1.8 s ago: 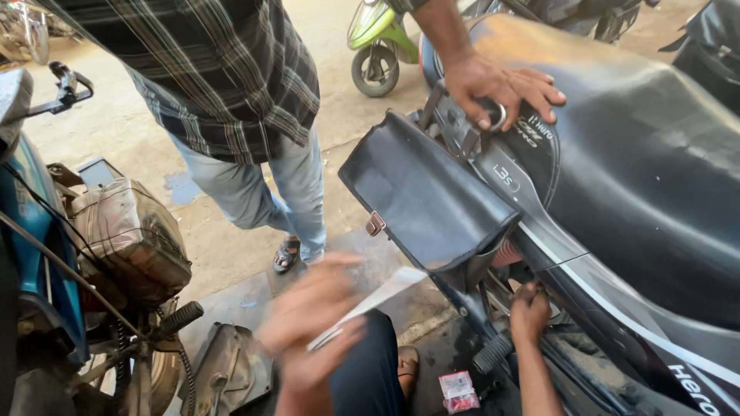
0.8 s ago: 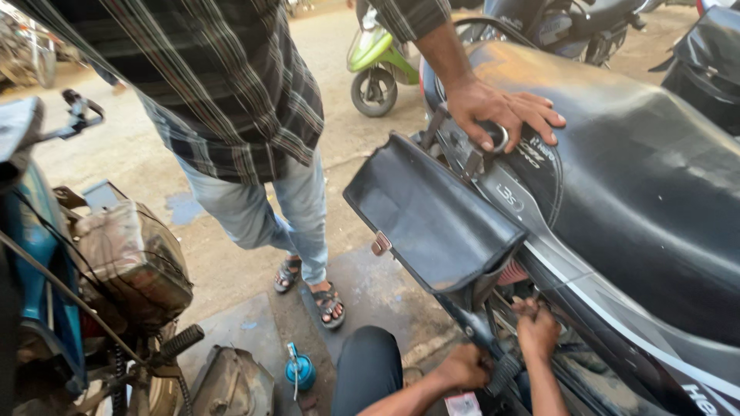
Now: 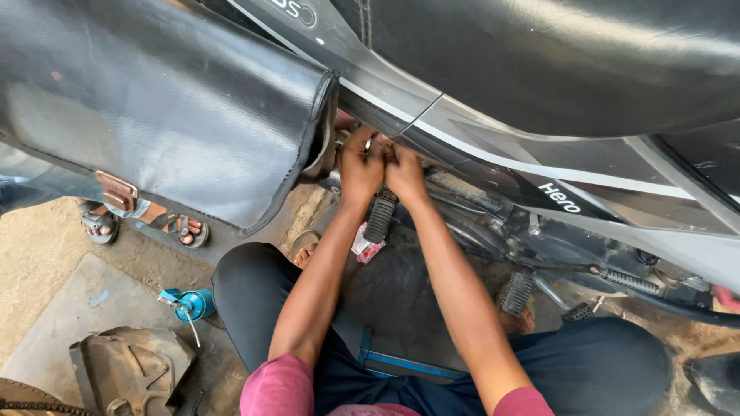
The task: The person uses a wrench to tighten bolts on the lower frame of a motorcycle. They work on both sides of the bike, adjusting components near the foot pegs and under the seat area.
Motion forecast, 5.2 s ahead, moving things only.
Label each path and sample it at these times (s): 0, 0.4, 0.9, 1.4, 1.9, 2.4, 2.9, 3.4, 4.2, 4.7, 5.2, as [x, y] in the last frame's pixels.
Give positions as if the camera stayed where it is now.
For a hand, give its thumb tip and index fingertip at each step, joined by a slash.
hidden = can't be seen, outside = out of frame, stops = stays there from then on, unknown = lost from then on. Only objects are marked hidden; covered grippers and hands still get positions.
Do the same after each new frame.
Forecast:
double-ended ring spanner: [369, 146] [383, 167] [401, 286] [413, 296] stops
open-ended wrench: hidden hidden [328, 226] [366, 226] [399, 169] hidden hidden hidden [462, 214] hidden hidden
left hand: [381, 136]/[379, 126] [369, 219]/[365, 208] [337, 231]/[335, 209] [338, 228]/[343, 195] [388, 219]/[380, 203] [396, 232]/[378, 206] [400, 238]/[379, 207] [383, 189]/[371, 171] [411, 142]/[419, 143] [407, 168]/[404, 161] [407, 162]/[396, 153]
right hand: [386, 149]/[382, 140] [381, 147]/[374, 147] [403, 287]/[398, 291] [397, 266]/[392, 254] [403, 180]/[401, 175] [395, 162]/[386, 147] [380, 169]/[369, 156] [394, 168]/[387, 162] [433, 194]/[439, 192] [423, 168]/[428, 153] [416, 181]/[420, 169]

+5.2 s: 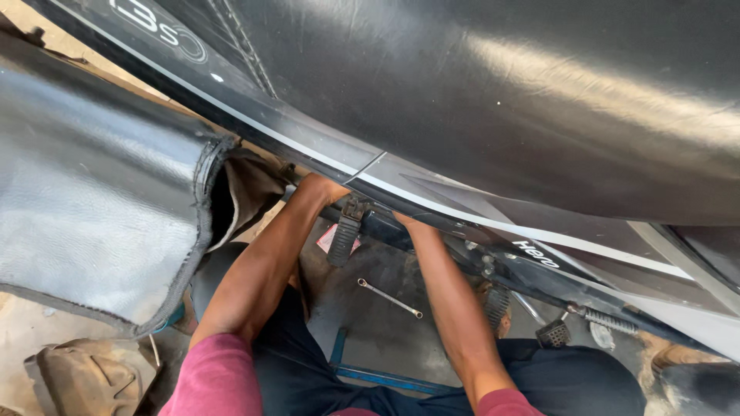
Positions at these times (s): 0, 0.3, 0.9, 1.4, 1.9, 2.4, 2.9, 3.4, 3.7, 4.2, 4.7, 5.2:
left hand: [378, 167]/[368, 153] [365, 166]/[361, 151] [357, 155]/[360, 152] [377, 181]/[377, 173] [384, 164]/[386, 159] [372, 140]/[386, 135] [338, 151]/[331, 132] [330, 157]/[319, 141] [340, 144]/[337, 141] [357, 146]/[364, 143] [342, 146]/[340, 139] [339, 156]/[331, 140]
right hand: [391, 182]/[396, 167] [394, 184]/[400, 169] [384, 185]/[387, 173] [381, 183]/[383, 174] [410, 194]/[412, 184] [376, 196]/[373, 180] [338, 171]/[337, 145] [331, 170]/[329, 152] [365, 190]/[364, 176] [379, 187]/[380, 190] [346, 162]/[347, 145] [347, 168]/[344, 155]

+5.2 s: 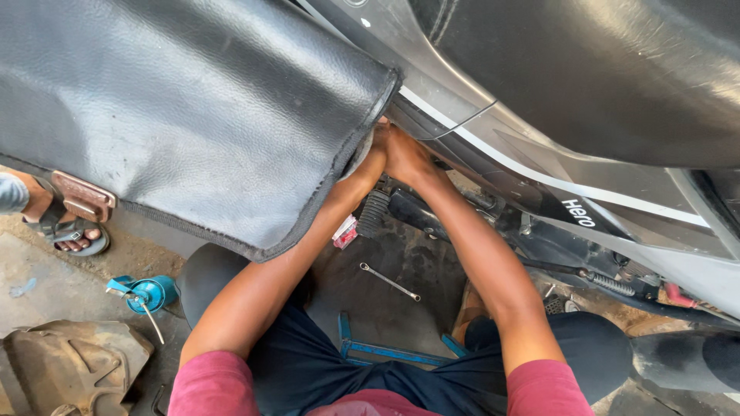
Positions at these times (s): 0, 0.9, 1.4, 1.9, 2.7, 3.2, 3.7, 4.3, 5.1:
left hand: [380, 132]/[368, 117] [387, 141]/[376, 127] [389, 135]/[387, 122] [385, 142]/[345, 122] [362, 109]/[326, 81] [331, 84]/[319, 75] [322, 82]/[316, 70] [311, 86]/[305, 70] [335, 91]/[325, 83]
right hand: [373, 148]/[369, 136] [362, 137]/[358, 126] [360, 138]/[356, 126] [354, 143]/[349, 133] [320, 115]/[312, 106] [327, 100]/[302, 92] [341, 100]/[319, 89] [349, 107]/[337, 90] [329, 129]/[327, 124]

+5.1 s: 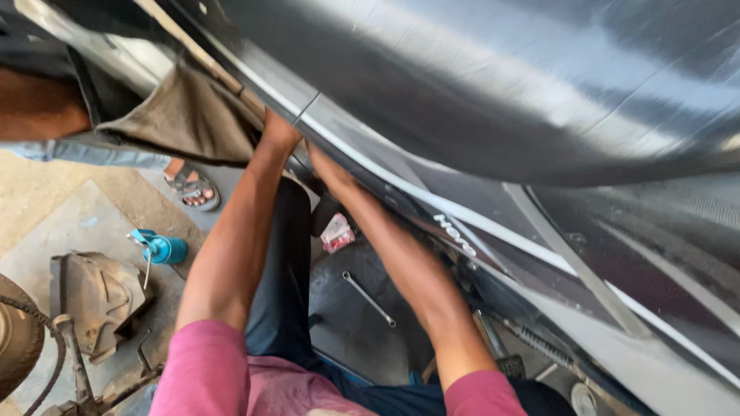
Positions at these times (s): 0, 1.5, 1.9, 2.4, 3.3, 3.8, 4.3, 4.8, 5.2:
left hand: [319, 99]/[316, 91] [342, 122]/[353, 120] [354, 118]/[359, 118] [357, 134]/[361, 134] [349, 132]/[355, 137] [350, 118]/[364, 117] [353, 115]/[368, 114] [363, 135]/[364, 130] [362, 135]/[363, 133]
right hand: [311, 133]/[317, 129] [411, 121]/[392, 110] [398, 128]/[380, 121] [401, 131]/[383, 123] [412, 123]/[395, 113] [399, 137]/[382, 132] [391, 133]/[374, 129] [398, 135]/[382, 127] [407, 140]/[392, 130]

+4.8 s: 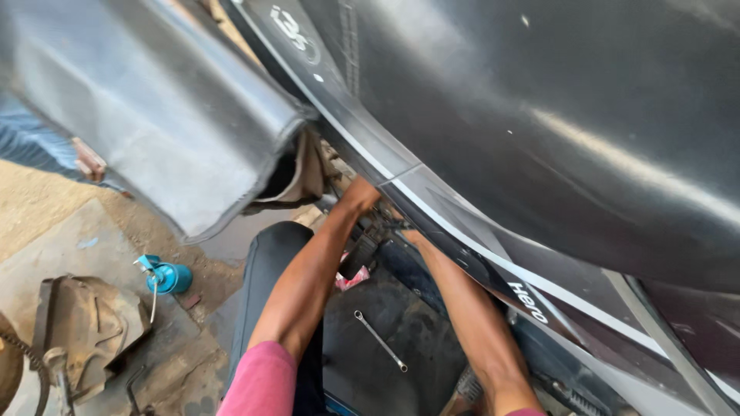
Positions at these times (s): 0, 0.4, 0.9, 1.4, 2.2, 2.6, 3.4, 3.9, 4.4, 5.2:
left hand: [393, 178]/[392, 172] [392, 178]/[391, 175] [388, 185]/[385, 182] [396, 187]/[397, 191] [416, 174]/[418, 173] [413, 171]/[413, 169] [406, 167]/[419, 168] [401, 158]/[416, 186] [405, 170]/[418, 186] [409, 168]/[413, 186]
right hand: [430, 182]/[415, 173] [439, 188]/[425, 178] [442, 197]/[429, 186] [443, 200]/[428, 192] [435, 189]/[408, 183] [452, 182]/[410, 166] [452, 205]/[418, 194] stops

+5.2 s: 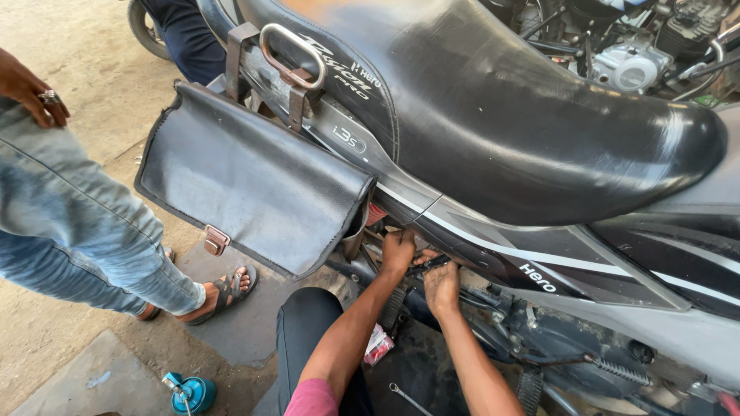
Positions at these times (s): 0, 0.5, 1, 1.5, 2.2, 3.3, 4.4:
left hand: [411, 229]/[417, 243] [403, 232]/[409, 242] [424, 229]/[425, 232] [401, 226]/[406, 233] [402, 223]/[407, 225] [419, 226]/[423, 235] [415, 246]/[415, 254]
right hand: [450, 255]/[425, 250] [448, 256]/[424, 253] [449, 254]/[427, 256] [445, 255]/[423, 254] [447, 256]/[424, 256] [450, 254]/[425, 257] [453, 261]/[429, 264]

